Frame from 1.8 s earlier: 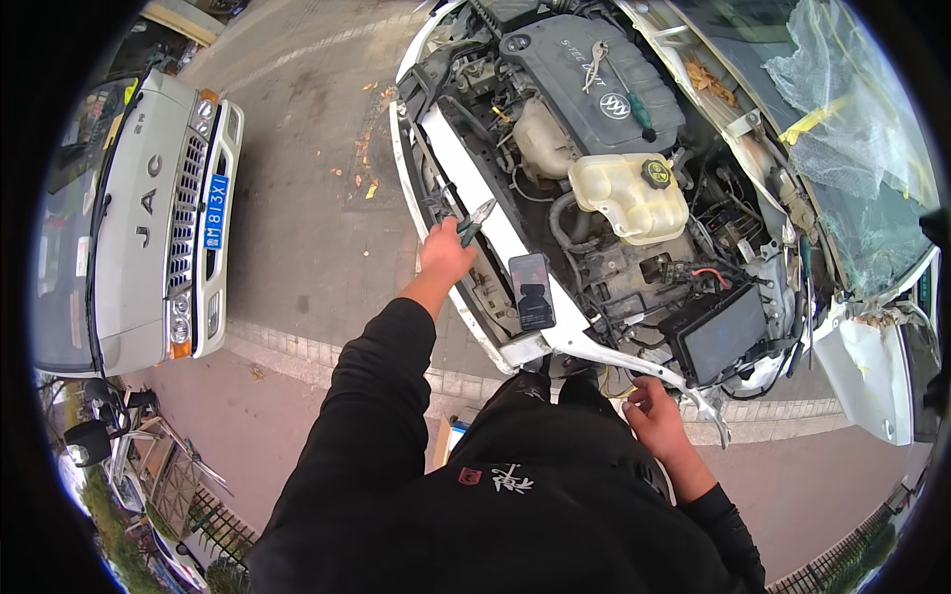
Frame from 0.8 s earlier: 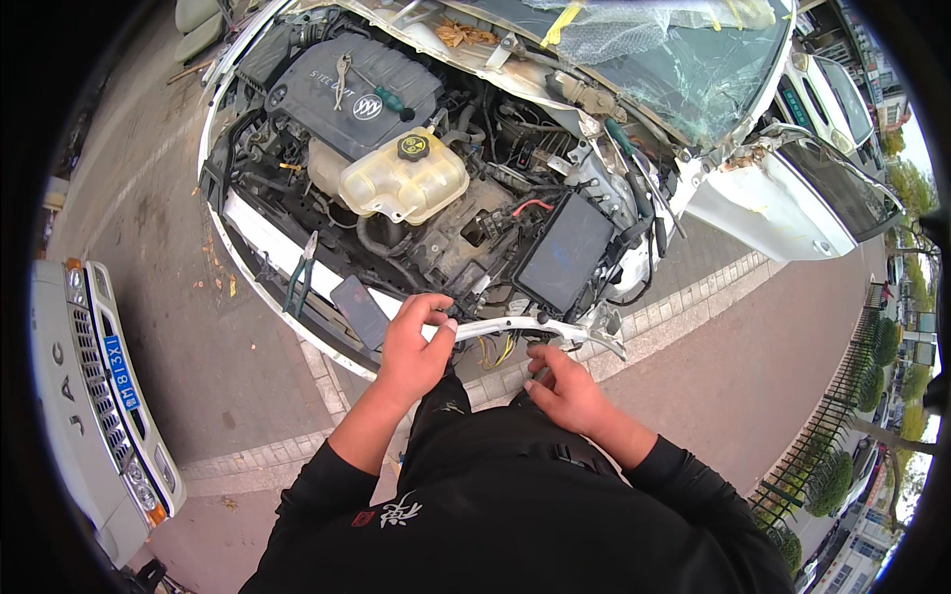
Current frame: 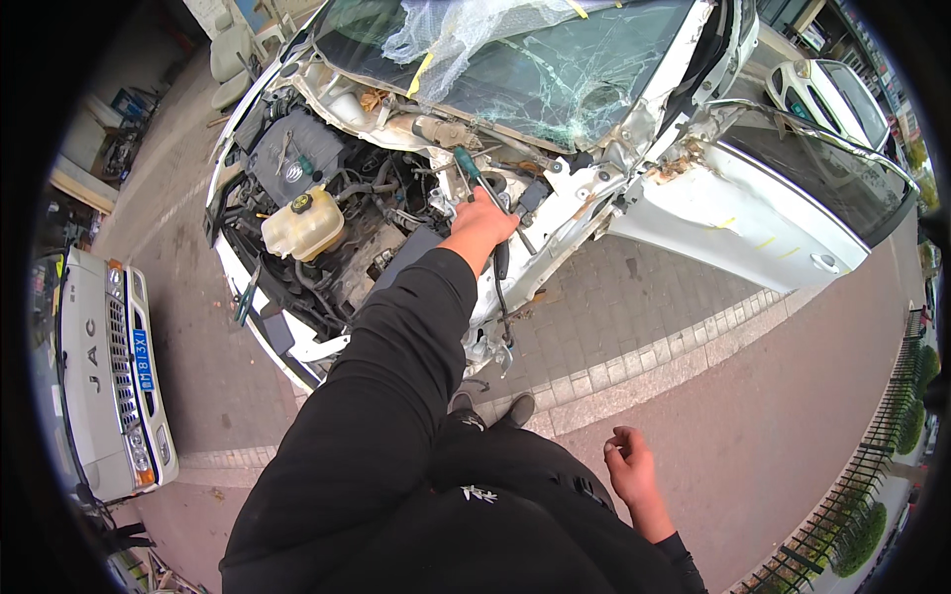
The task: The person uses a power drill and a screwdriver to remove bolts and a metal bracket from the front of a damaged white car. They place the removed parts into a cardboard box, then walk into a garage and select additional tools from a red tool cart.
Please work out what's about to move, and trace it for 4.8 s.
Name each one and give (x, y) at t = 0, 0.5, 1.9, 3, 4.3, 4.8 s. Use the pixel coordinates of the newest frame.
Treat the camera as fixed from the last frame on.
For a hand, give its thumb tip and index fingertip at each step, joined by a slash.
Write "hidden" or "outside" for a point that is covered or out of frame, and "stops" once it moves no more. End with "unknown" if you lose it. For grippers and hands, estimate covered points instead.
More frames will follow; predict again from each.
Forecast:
long green-handled screwdriver: (480, 183) (477, 184) (474, 181) (478, 202) (475, 183) (470, 175)
thin metal wrench bar: hidden hidden hidden (489, 209) (495, 165) (460, 165)
wiring connector with yellow clip: hidden hidden hidden hidden (513, 147) (476, 136)
left hand: (516, 217)/(474, 195) (506, 227)/(467, 193) (482, 181)/(458, 168) (476, 161)/(461, 153) (492, 204)/(452, 183) (482, 196)/(459, 184)
right hand: (607, 447)/(614, 432) (621, 403)/(628, 387) (540, 172)/(549, 163) (475, 162)/(481, 163) (511, 155)/(514, 161) (502, 148)/(501, 153)

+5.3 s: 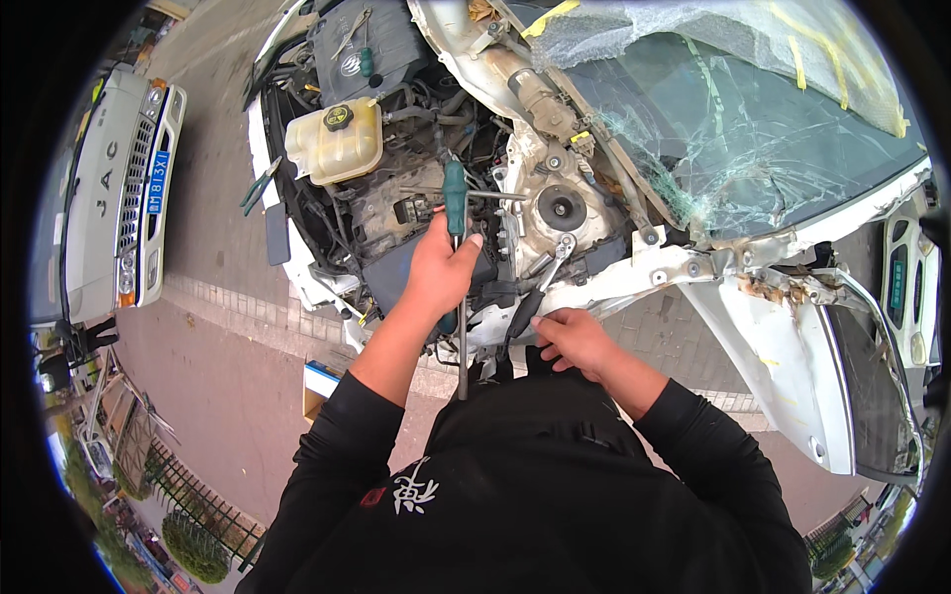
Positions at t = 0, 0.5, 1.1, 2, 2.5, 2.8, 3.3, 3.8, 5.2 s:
long green-handled screwdriver: (456, 232) (459, 245) (423, 259) (447, 251) (450, 245) (456, 230) (495, 272) (671, 359) (887, 240)
black-handled ratchet wrench: (541, 285) (536, 269) (437, 297) (464, 288) (467, 281) (477, 270) (523, 287) (660, 395) (881, 239)
thin metal wrench bar: (487, 195) (486, 194) hidden hidden hidden hidden hidden (653, 320) hidden
small chrome socket: hidden hidden hidden hidden (531, 211) (491, 235) hidden hidden hidden
left hand: (474, 236)/(466, 226) (488, 234)/(484, 234) (446, 277)/(450, 258) (478, 262)/(471, 253) (481, 253)/(478, 244) (475, 225)/(500, 227) (515, 281)/(536, 269) (658, 427)/(658, 369) (833, 280)/(839, 239)
right hand: (531, 320)/(538, 332) (512, 318)/(521, 322) (553, 269)/(550, 256) (541, 227)/(543, 204) (537, 232)/(542, 188) (489, 265)/(498, 210) (519, 309)/(531, 262) (649, 387)/(660, 365) (900, 264)/(899, 251)

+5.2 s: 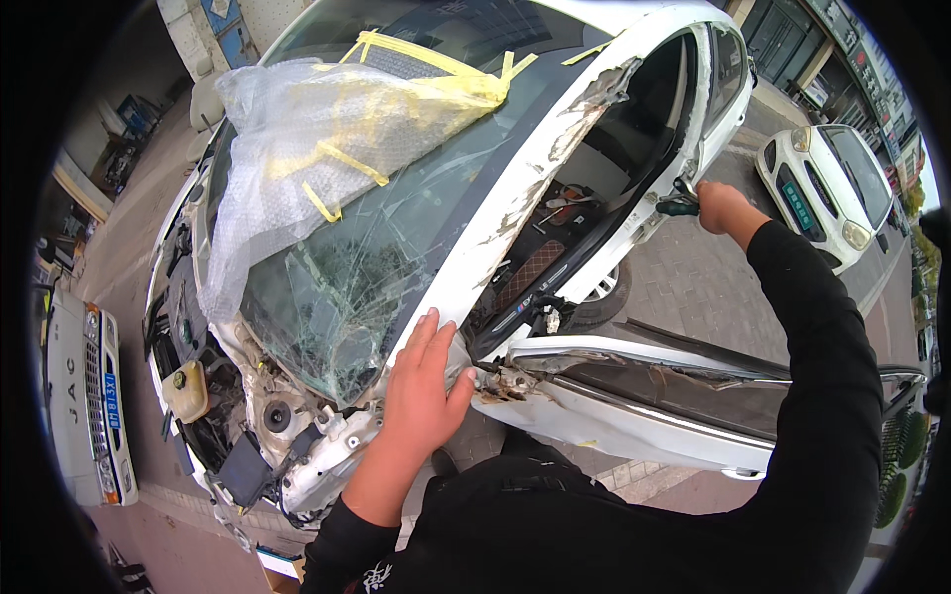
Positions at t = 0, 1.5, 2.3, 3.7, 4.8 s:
wiper motor and linkage assembly: (256, 371) (256, 371) (256, 371) (269, 347) (264, 342)
left hand: (467, 374)/(450, 325) (463, 391)/(455, 371) (264, 460)/(261, 452) (260, 327)/(258, 318) (255, 308)/(264, 315)
right hand: (712, 213)/(705, 199) (633, 222)/(625, 218) (347, 476)/(330, 457) (281, 376)/(282, 377) (268, 384)/(281, 370)

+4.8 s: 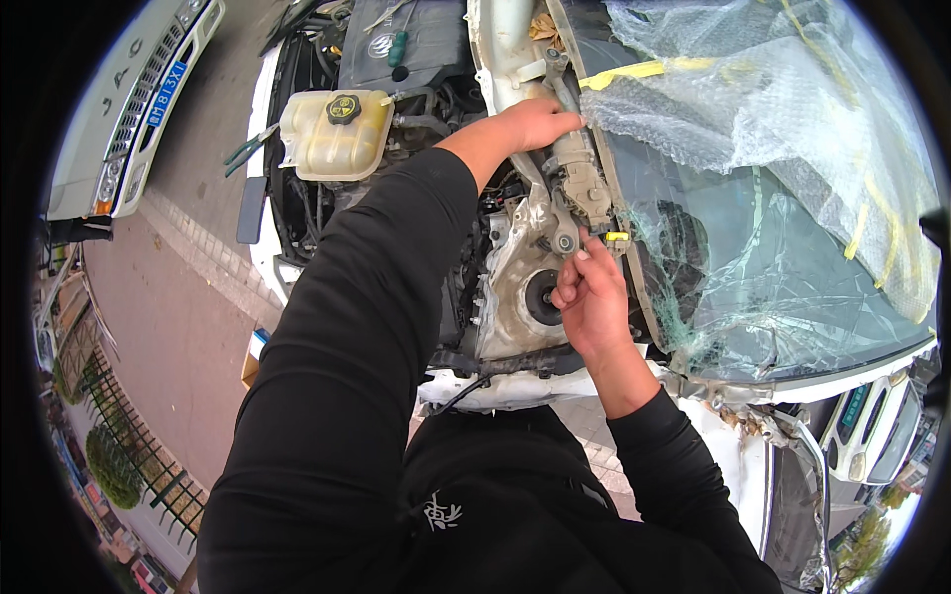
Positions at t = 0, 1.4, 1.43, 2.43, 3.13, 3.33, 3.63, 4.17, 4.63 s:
wiper motor and linkage assembly: (582, 178) (571, 186) (572, 187) (568, 190) (562, 187) (561, 186) (559, 187) (551, 185) (551, 187)
left hand: (585, 120)/(559, 124) (567, 126)/(557, 127) (567, 124)/(557, 127) (572, 120)/(563, 127) (573, 119)/(564, 127) (574, 119)/(565, 129) (573, 117)/(564, 128) (565, 116)/(554, 130) (565, 120)/(556, 133)
right hand: (579, 252)/(577, 230) (548, 251)/(565, 236) (548, 252)/(564, 238) (583, 374)/(606, 373) (564, 370)/(589, 373) (565, 364)/(591, 368) (557, 356)/(583, 360) (540, 368)/(566, 374) (553, 363)/(574, 374)

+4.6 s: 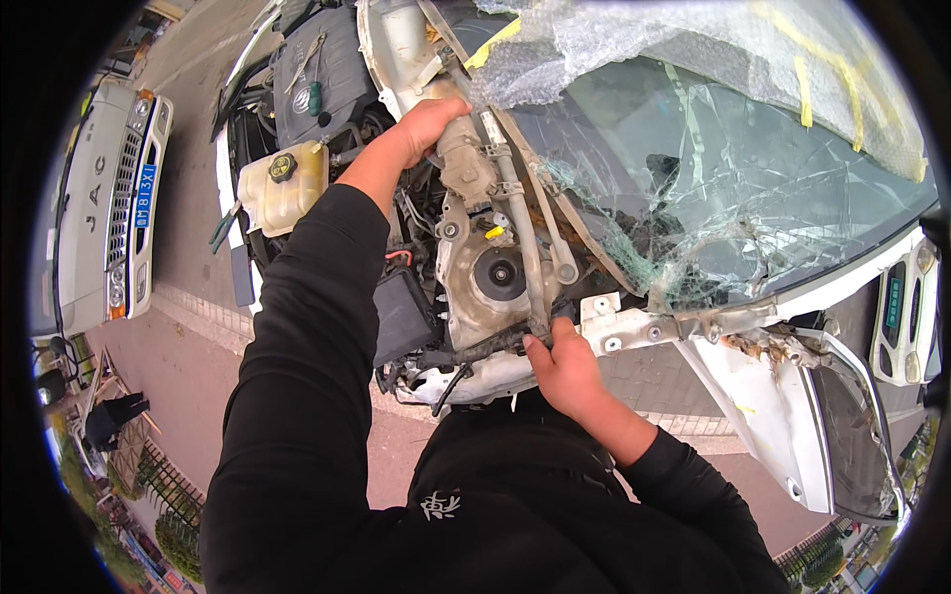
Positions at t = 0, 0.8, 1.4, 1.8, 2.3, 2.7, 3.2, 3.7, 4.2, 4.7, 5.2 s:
wiper motor and linkage assembly: (474, 171) (471, 203) (379, 339) (348, 364) (345, 352) stops
wiring connector with yellow clip: (496, 233) (496, 233) (496, 233) (496, 233) (496, 233) (496, 233) (496, 233) (496, 233) (496, 233) (496, 233) (525, 235)
left hand: (470, 105)/(470, 120) (456, 122)/(435, 143) (323, 296)/(339, 286) (311, 329)/(320, 328) (308, 326)/(315, 324) (317, 334)/(315, 328) (308, 331)/(309, 330) (267, 345)/(280, 338) (257, 345)/(273, 341) (367, 341)/(356, 323) (493, 253)/(492, 214)
right hand: (527, 338)/(553, 343) (537, 380)/(571, 389) (553, 402)/(573, 389) (520, 389)/(532, 373) (501, 375)/(513, 353) (500, 379)/(508, 350) (501, 365)/(518, 349) (533, 301)/(546, 308) (533, 295)/(546, 303) (542, 252)/(560, 226) (531, 225)/(541, 216)

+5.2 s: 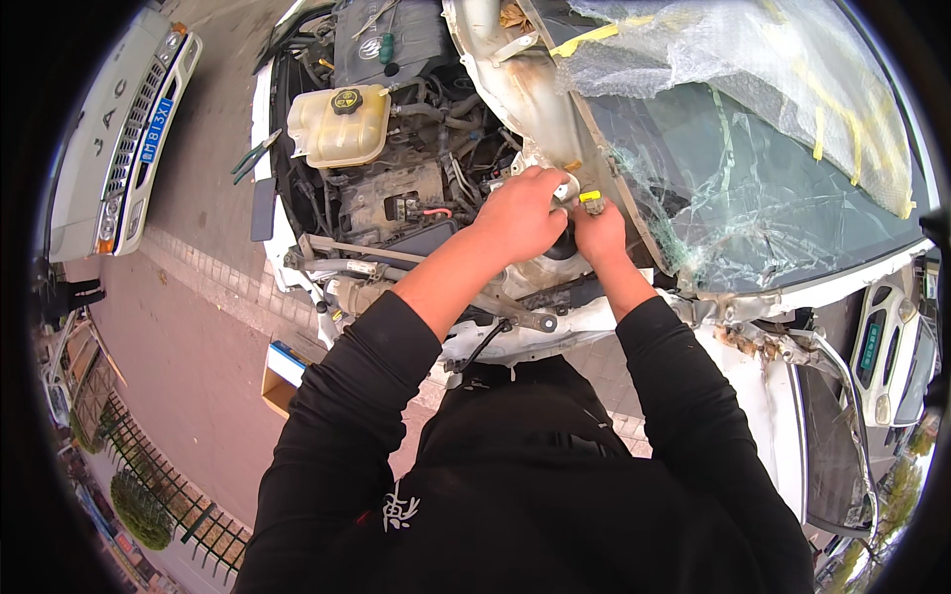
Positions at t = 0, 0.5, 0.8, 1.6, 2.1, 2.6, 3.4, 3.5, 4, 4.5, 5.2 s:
wiring connector with yellow clip: (591, 200) (586, 267) (587, 237) (588, 175) (588, 175) (588, 175) (588, 175) (588, 175) hidden hidden hidden
left hand: (555, 213)/(558, 181) (573, 280)/(579, 254) (563, 217)/(567, 203) (586, 250)/(586, 229) (586, 236)/(585, 229) (588, 238)/(582, 235) (587, 235)/(582, 216) (586, 232)/(582, 213) (657, 394)/(656, 382) (768, 520)/(764, 519) (791, 511)/(795, 506)
right hand: (577, 203)/(584, 199) (571, 295)/(586, 255) (583, 325)/(591, 292) (584, 332)/(587, 311) (583, 334)/(586, 317) (582, 328)/(584, 313) (614, 404)/(630, 382) (616, 424)/(635, 400) (663, 511)/(666, 502) (740, 539)/(744, 532) (776, 528)/(775, 522)

